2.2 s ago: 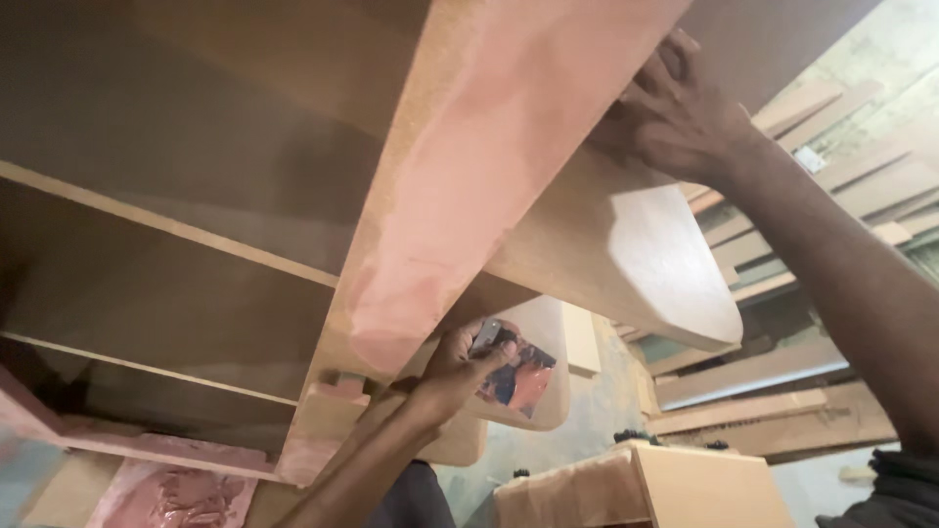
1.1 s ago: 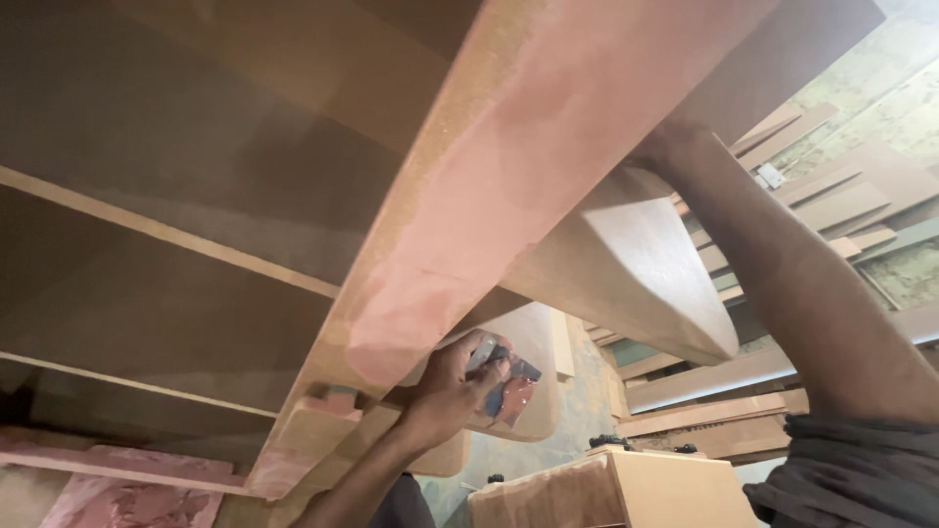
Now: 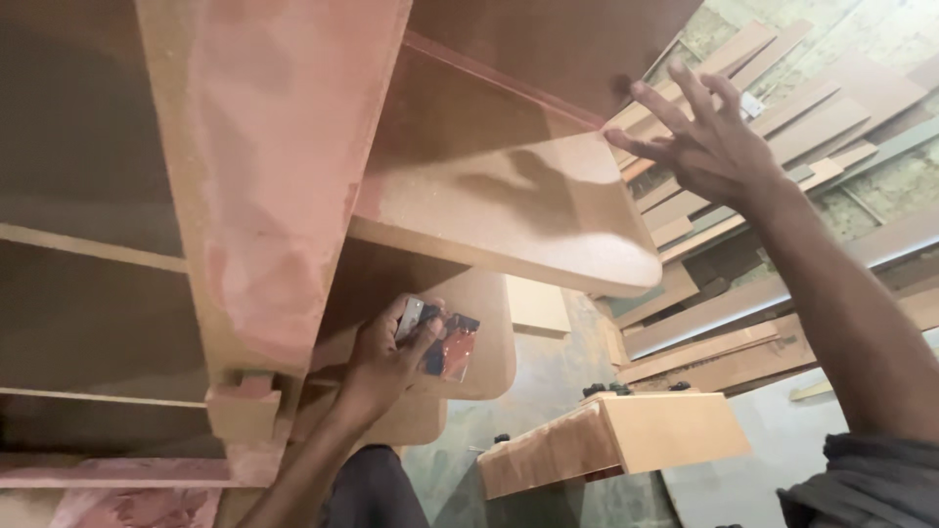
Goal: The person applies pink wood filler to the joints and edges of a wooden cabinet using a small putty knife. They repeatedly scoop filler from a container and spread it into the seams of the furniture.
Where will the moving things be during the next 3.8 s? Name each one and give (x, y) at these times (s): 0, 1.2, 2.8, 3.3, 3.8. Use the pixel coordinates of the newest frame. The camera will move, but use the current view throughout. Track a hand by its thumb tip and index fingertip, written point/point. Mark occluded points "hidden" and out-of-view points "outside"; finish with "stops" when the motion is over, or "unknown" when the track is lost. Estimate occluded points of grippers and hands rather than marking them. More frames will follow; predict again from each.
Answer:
flat metal putty knife with pink filler: (440, 337) (501, 396) (454, 313) (470, 314) (464, 309)
left hand: (435, 326)/(437, 317) (487, 369)/(493, 357) (445, 292)/(448, 282) (463, 295)/(464, 288) (455, 288)/(457, 276)
right hand: (666, 148)/(609, 138) (528, 443)/(575, 355) (502, 40)/(495, 6) (632, 73)/(591, 46) (718, 118)/(668, 98)

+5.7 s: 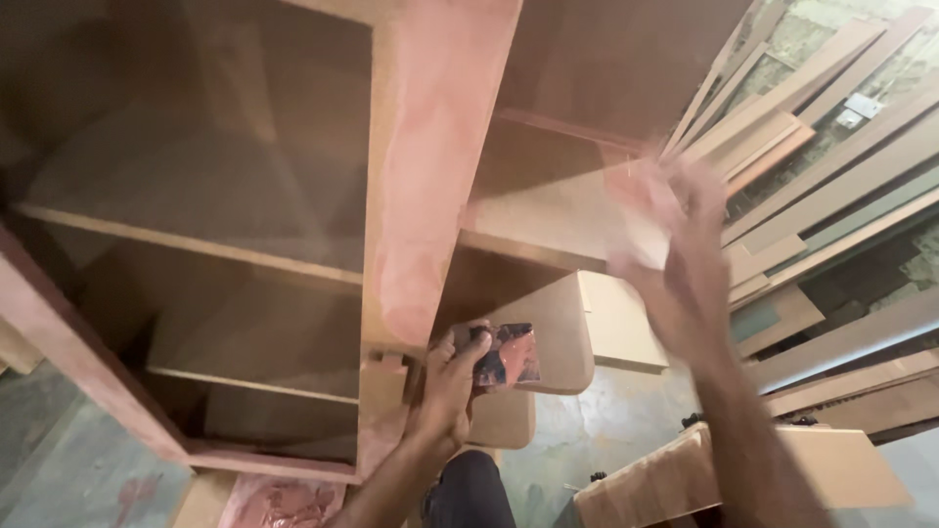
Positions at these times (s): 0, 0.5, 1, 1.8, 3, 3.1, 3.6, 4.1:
flat metal putty knife with pink filler: (500, 355) (499, 343) (490, 340) (490, 345) (503, 378) (508, 390) (541, 417) (506, 420)
left hand: (483, 337)/(486, 326) (486, 328)/(487, 319) (484, 325)/(486, 317) (483, 328)/(486, 320) (484, 350)/(493, 340) (490, 362)/(499, 349) (523, 391)/(527, 377) (491, 394)/(484, 375)
right hand: (609, 262)/(636, 182) outside outside unknown

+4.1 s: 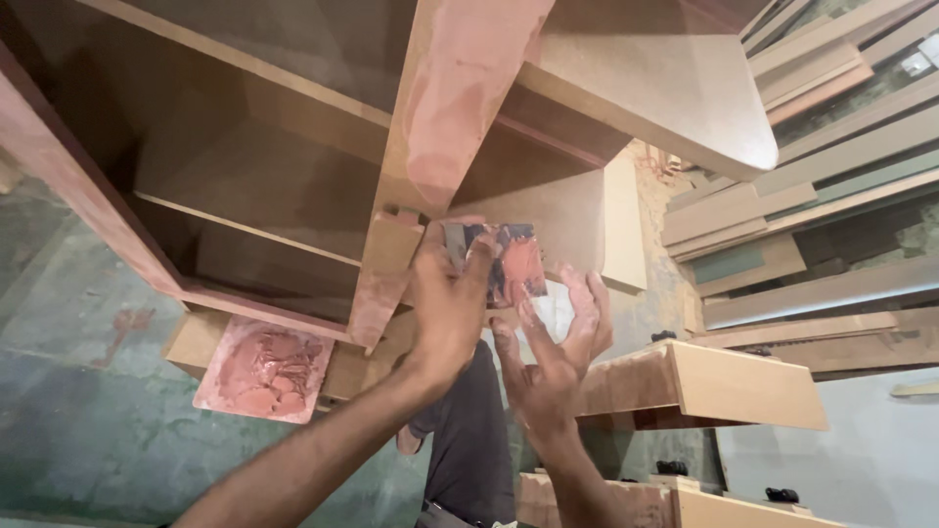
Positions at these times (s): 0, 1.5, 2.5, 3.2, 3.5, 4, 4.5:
flat metal putty knife with pink filler: (497, 263) (511, 279) (537, 252) (538, 272) (525, 276) (494, 259) (455, 262)
left hand: (486, 239)/(483, 227) (510, 263)/(511, 258) (521, 229)/(532, 229) (522, 242)/(530, 235) (509, 251)/(514, 241) (475, 236)/(478, 223) (439, 240)/(442, 231)
right hand: (497, 325)/(518, 295) outside (604, 280)/(610, 198) (618, 317)/(581, 258) (542, 324)/(590, 263) (595, 290)/(550, 271) (566, 33)/(548, 7)

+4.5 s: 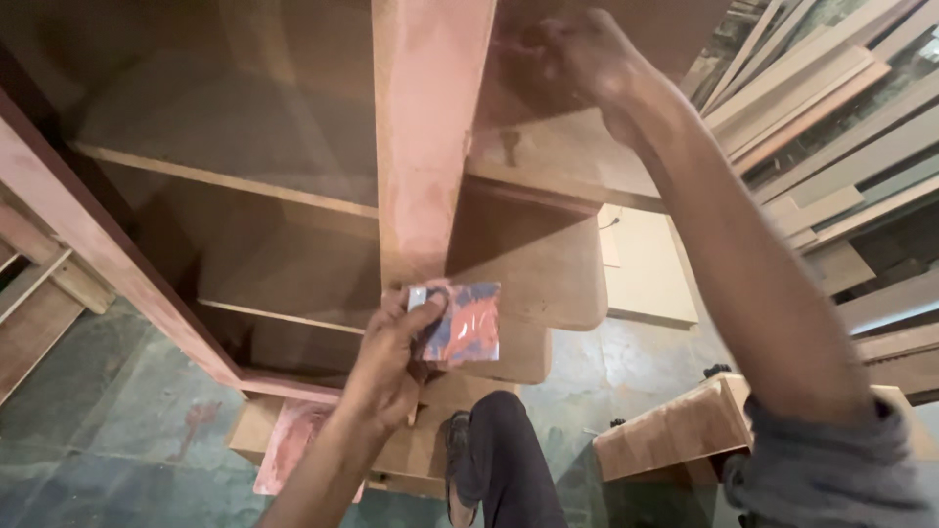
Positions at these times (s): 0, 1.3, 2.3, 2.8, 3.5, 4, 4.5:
flat metal putty knife with pink filler: (456, 320) (411, 356) (506, 376) (594, 501) outside outside outside
left hand: (435, 297)/(440, 286) (397, 340)/(406, 333) (483, 340)/(490, 315) (575, 457)/(585, 424) (567, 498)/(568, 459) (517, 495)/(524, 462) (513, 496)/(519, 464)
right hand: (558, 58)/(537, 33) (592, 10)/outside (642, 399)/(617, 340) outside/(702, 434) (722, 509)/(616, 479) outside/(613, 499) outside/(620, 504)

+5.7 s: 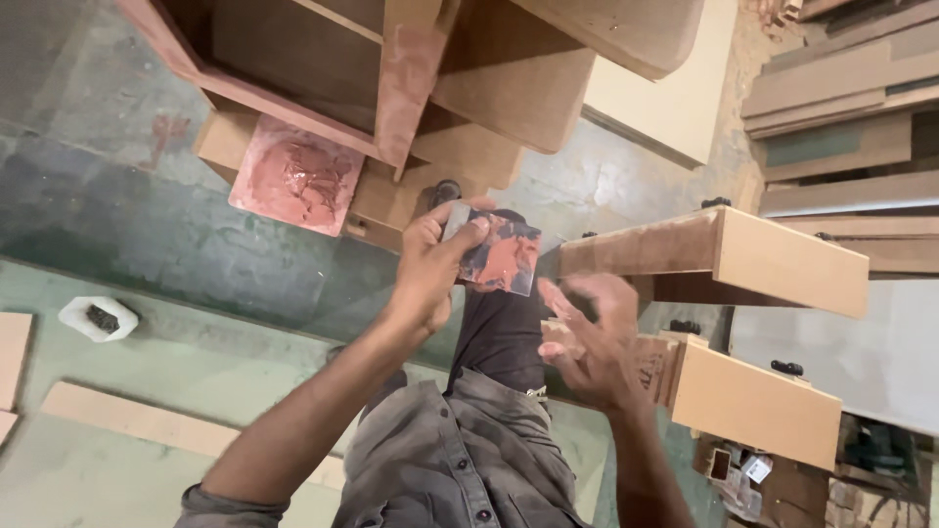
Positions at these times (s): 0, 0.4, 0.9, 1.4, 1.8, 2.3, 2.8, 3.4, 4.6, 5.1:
flat metal putty knife with pink filler: (493, 251) (496, 245) (492, 249) (492, 241) (486, 236) (490, 238) (456, 209) (454, 215) outside outside
left hand: (483, 224)/(492, 206) (488, 223)/(499, 204) (479, 221)/(491, 202) (476, 217)/(484, 193) (472, 212)/(482, 195) (479, 217)/(488, 198) (436, 193)/(443, 174) (436, 201)/(446, 187) (535, 77)/(536, 49) (521, 73)/(515, 34)
right hand: (526, 339)/(543, 276) (487, 312)/(499, 244) (544, 307)/(546, 211) (511, 251)/(560, 217) (593, 259)/(539, 206) (484, 290)/(541, 222) (537, 139)/(574, 93) (497, 201)/(516, 134) outside outside

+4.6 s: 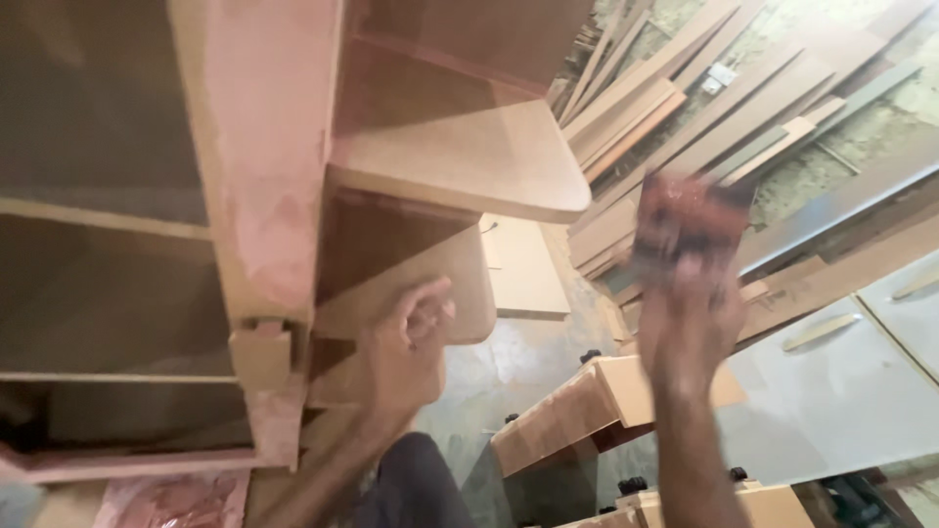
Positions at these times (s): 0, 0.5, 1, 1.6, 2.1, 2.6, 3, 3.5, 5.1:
flat metal putty knife with pink filler: (690, 227) outside outside (605, 0) (573, 74) (579, 31) (588, 87) (573, 92) hidden
left hand: (446, 313)/(442, 288) (428, 287)/(415, 254) (429, 294)/(407, 260) (431, 289)/(407, 256) (427, 284)/(405, 270) (429, 280)/(405, 260) (428, 279)/(406, 257) (432, 278)/(409, 265) (432, 275)/(417, 239)
right hand: (678, 258)/(691, 204) (613, 11)/outside (671, 8)/outside (604, 8)/outside (568, 80)/(565, 53) (598, 44)/(574, 23) (589, 101)/(578, 77) (569, 113)/(559, 91) outside

